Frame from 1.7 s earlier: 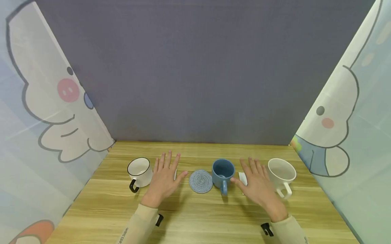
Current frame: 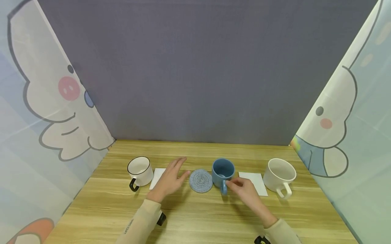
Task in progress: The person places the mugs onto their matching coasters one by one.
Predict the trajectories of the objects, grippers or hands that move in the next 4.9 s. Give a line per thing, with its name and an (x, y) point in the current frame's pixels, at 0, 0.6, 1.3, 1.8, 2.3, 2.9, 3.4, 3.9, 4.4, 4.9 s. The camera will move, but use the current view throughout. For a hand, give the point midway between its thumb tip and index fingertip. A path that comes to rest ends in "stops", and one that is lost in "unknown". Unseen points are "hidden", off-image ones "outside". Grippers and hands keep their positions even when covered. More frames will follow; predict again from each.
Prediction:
blue mug: (223, 174) (223, 174) (223, 174) (223, 173) (223, 173) (223, 173) (224, 171) (225, 169) (224, 164) (221, 161)
left hand: (186, 167) (189, 170) (192, 177) (195, 182) (194, 185) stops
right hand: (228, 187) (224, 189) (223, 190) (223, 190) (222, 190) (223, 189) (225, 185) (229, 183) (233, 177) (234, 172)

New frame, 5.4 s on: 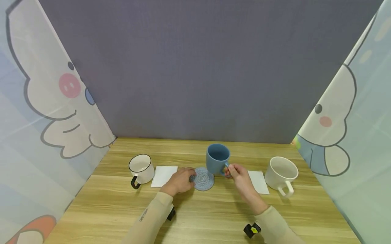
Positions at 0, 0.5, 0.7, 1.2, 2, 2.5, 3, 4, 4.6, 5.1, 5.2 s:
blue mug: (218, 159) (213, 160) (211, 161) (208, 165) (204, 168) stops
right hand: (228, 171) (219, 173) (216, 175) (209, 179) (203, 184) (202, 184) (206, 185) (236, 172) (256, 173) (274, 174) (276, 176)

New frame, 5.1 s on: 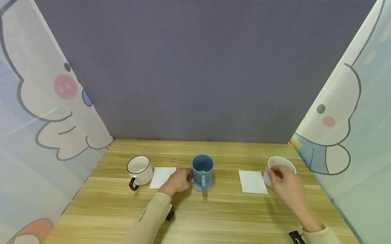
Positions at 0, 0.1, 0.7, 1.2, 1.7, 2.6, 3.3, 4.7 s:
left hand: (192, 187) (192, 187) (192, 187) (192, 187) (192, 187) (192, 186) (188, 175) (209, 160)
right hand: (272, 174) (275, 175) (290, 182) (293, 191) (289, 192) stops

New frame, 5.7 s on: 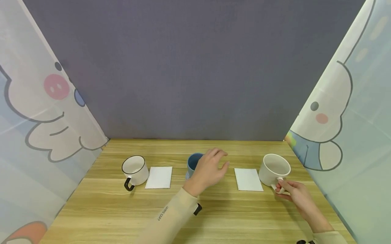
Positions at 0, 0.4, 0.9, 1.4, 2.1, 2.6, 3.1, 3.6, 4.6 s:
large cream mug: (274, 170) (274, 170) (274, 170) (275, 170) (275, 170) (274, 170) (274, 169) (275, 168) (269, 163)
left hand: (229, 161) (234, 164) (239, 172) (240, 177) (241, 185) stops
right hand: (281, 187) (281, 187) (281, 187) (281, 186) (281, 187) (281, 186) (280, 183) (281, 179) (274, 177)

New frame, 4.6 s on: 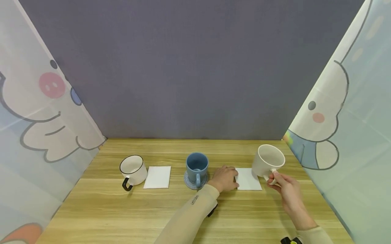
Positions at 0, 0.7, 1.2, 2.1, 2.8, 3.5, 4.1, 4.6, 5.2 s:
large cream mug: (268, 162) (257, 162) (251, 164) (252, 169) stops
left hand: (240, 184) (241, 184) (240, 184) (239, 185) (236, 187) (235, 189) (229, 186) (219, 174) (192, 163)
right hand: (274, 177) (262, 175) (256, 178) (257, 184) stops

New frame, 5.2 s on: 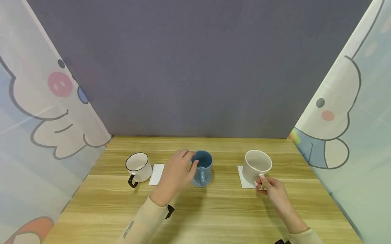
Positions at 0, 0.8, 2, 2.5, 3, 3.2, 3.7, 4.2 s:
left hand: (196, 161) (160, 154) (123, 171) (121, 180) (127, 183) stops

